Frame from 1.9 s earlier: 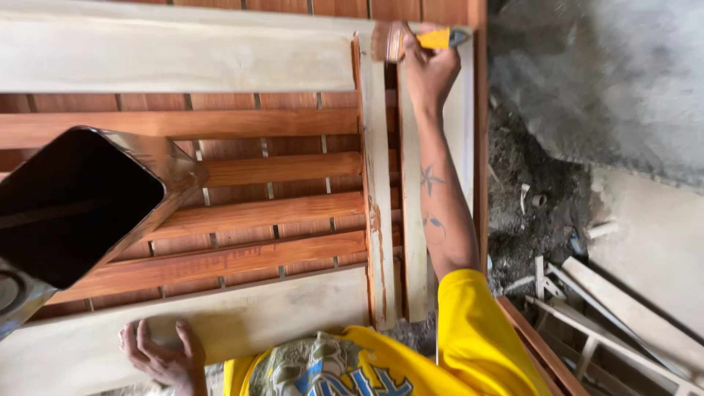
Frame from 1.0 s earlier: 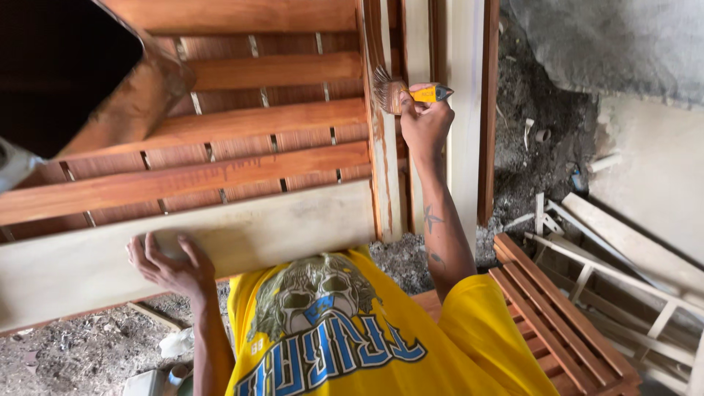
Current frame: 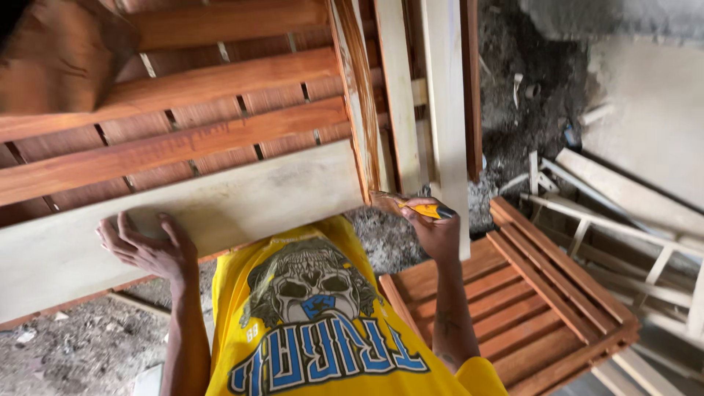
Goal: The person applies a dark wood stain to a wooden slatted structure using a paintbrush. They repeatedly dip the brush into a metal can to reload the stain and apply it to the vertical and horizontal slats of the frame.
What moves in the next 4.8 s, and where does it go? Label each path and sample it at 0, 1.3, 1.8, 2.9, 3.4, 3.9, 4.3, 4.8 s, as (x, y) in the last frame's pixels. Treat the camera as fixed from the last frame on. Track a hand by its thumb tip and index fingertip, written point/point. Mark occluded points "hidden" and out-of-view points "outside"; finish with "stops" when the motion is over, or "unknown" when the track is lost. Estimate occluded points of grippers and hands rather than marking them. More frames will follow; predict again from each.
yellow-handled paintbrush: (412, 206) outside outside (384, 150) (370, 14) outside (380, 129) (384, 142)
right hand: (407, 206)/(409, 204) outside outside (377, 157)/(378, 157) (368, 19)/(360, 17) outside (384, 132)/(379, 133) (385, 146)/(381, 149)

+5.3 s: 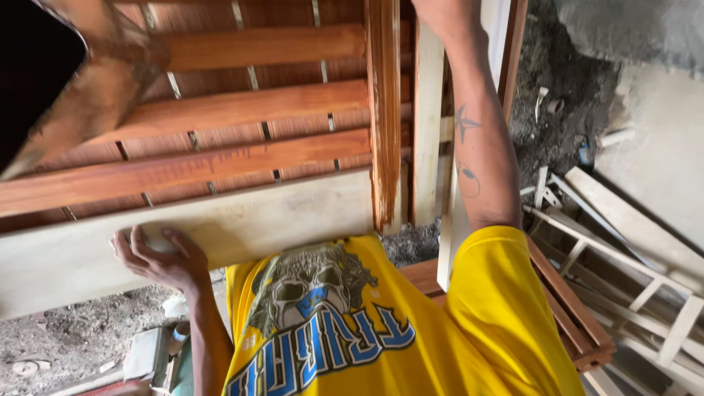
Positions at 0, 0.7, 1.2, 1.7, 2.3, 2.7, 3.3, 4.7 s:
yellow-handled paintbrush: (404, 212) (407, 247) (406, 36) outside (405, 203) (408, 217) outside (428, 50)
right hand: (403, 18)/(397, 19) (410, 252)/(402, 251) (402, 35)/(397, 39) outside (407, 208)/(406, 214) (408, 218)/(394, 221) outside (418, 49)/(418, 45)

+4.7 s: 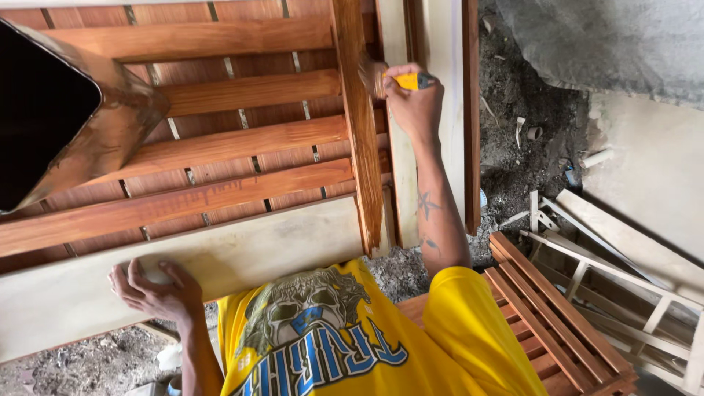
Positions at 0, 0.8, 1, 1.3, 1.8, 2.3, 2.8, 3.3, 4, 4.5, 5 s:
yellow-handled paintbrush: (397, 81) (409, 54) outside outside (392, 207) (416, 293) (430, 281) (438, 282) (419, 300) (430, 310) (426, 268)
left hand: (159, 265)/(134, 264) (166, 259)/(141, 261) (169, 259)/(142, 259) (165, 255)/(140, 253) (170, 262)/(143, 262) (186, 268)/(158, 267) (315, 244)/(309, 228) (315, 241)/(312, 229) (316, 237)/(312, 229) stops
right hand: (388, 81)/(387, 77) (395, 52)/(392, 49) outside outside (395, 212)/(391, 218) (422, 300)/(416, 303) (422, 277)/(425, 276) (430, 279)/(431, 282) (416, 296)/(414, 298) (421, 308)/(420, 307) (426, 272)/(423, 280)

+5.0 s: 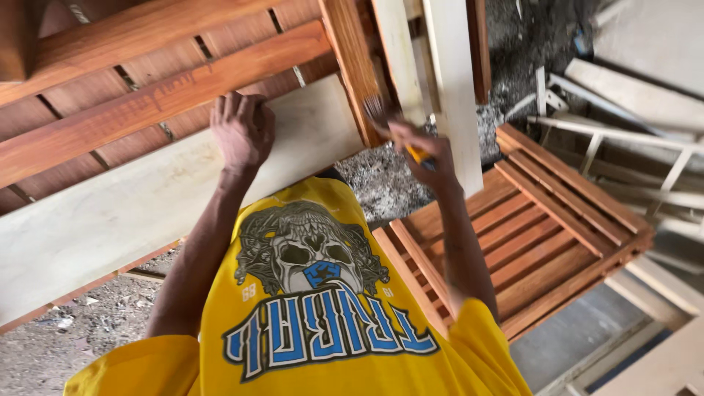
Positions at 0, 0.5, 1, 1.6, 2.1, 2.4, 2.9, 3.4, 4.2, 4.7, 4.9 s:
yellow-handled paintbrush: (400, 135) outside outside (365, 148) outside outside outside outside outside outside outside
left hand: (263, 107)/(261, 102) (247, 97)/(240, 91) (237, 106)/(232, 103) (211, 103)/(202, 98) (196, 139)/(189, 136) (150, 221)/(146, 222) (162, 218)/(164, 220) (41, 193)/(39, 193) outside unknown
right hand: (401, 141)/(398, 150) (364, 6)/outside outside (369, 155)/(359, 154) outside outside (131, 8)/(131, 20) outside outside outside outside

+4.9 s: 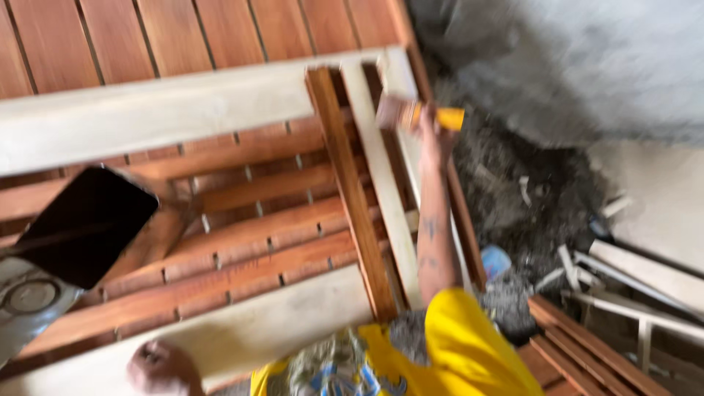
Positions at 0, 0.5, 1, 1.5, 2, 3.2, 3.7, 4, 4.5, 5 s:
yellow-handled paintbrush: (419, 116) (384, 94) (408, 210) (401, 121) (381, 84) (391, 152) (388, 77) (382, 118) (411, 225) (387, 102)
left hand: (156, 357)/(157, 353) (152, 356)/(152, 357) (152, 354)/(150, 352) (157, 349)/(154, 346) (155, 356)/(152, 351) (157, 365)/(153, 358) (158, 361)/(154, 354) (155, 362)/(151, 355) (150, 362)/(144, 356) (148, 365)/(141, 355)
right hand: (422, 116)/(422, 109) (381, 95)/(386, 91) (405, 211)/(408, 206) (395, 123)/(397, 121) (378, 84)/(378, 82) (388, 159)/(388, 156) (380, 82)/(381, 80) (378, 120)/(379, 118) (408, 227)/(408, 224) (383, 107)/(383, 105)

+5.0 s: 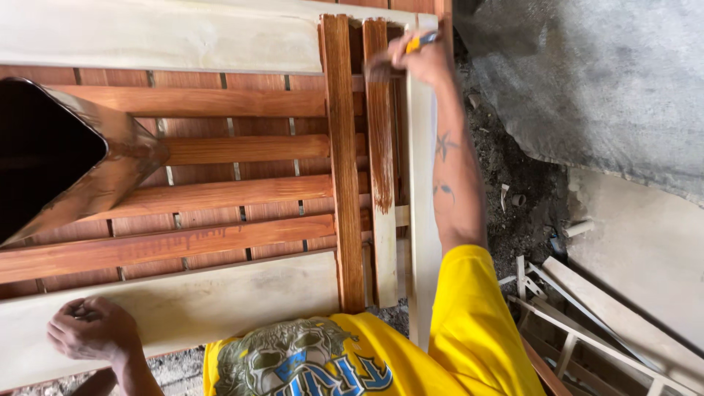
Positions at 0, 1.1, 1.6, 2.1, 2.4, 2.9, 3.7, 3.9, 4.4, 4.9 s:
yellow-handled paintbrush: (403, 52) (418, 298) (413, 289) (409, 281) (415, 290) (408, 180) (413, 321) (429, 291) (409, 306) (423, 285)
left hand: (91, 319)/(83, 310) (90, 329)/(77, 324) (94, 325)/(82, 321) (105, 328)/(95, 324) (126, 325)/(116, 322) (198, 321)/(188, 321) (230, 328)/(202, 314) (250, 332)/(220, 320) (271, 318)/(209, 307) (278, 292)/(212, 275)
right hand: (396, 57)/(397, 56) (414, 299)/(417, 300) (393, 120)/(395, 122) (405, 283)/(405, 289) (417, 300)/(415, 300) (399, 186)/(398, 193) (415, 321)/(413, 325) (423, 299)/(422, 296) (408, 308)/(406, 305) (421, 290)/(418, 290)

